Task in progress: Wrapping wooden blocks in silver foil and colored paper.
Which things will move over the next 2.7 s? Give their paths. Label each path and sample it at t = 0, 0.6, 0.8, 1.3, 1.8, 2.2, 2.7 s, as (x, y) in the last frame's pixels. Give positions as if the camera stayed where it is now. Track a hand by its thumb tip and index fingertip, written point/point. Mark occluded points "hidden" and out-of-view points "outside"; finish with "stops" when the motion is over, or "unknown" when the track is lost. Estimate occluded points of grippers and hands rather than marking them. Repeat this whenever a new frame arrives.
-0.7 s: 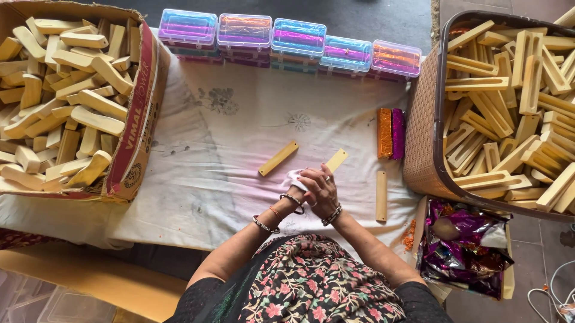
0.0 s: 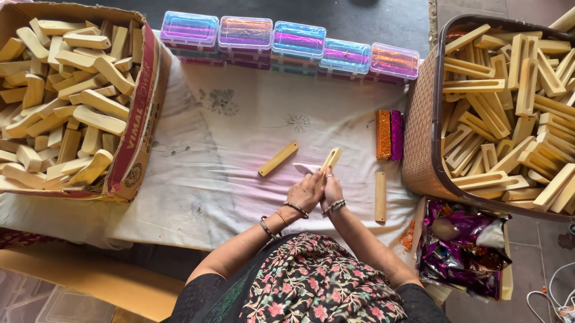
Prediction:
pale wooden block: (328, 165) (295, 169) (305, 172) (302, 176) (331, 185) (317, 171) (325, 176)
small white cloth: (306, 169) (342, 192) (347, 191) (347, 193) (322, 182) (336, 179) (350, 155)
left hand: (321, 182)/(318, 169) (290, 175)/(291, 175) (295, 177)/(297, 178) (295, 180)/(296, 183) (318, 192)/(321, 197) (313, 182)/(313, 178) (317, 189)/(317, 179)
right hand: (331, 167)/(321, 169) (337, 182)/(339, 174) (331, 192)/(334, 178) (348, 196)/(347, 190) (327, 182)/(324, 180) (345, 174)/(339, 172) (348, 151)/(346, 152)

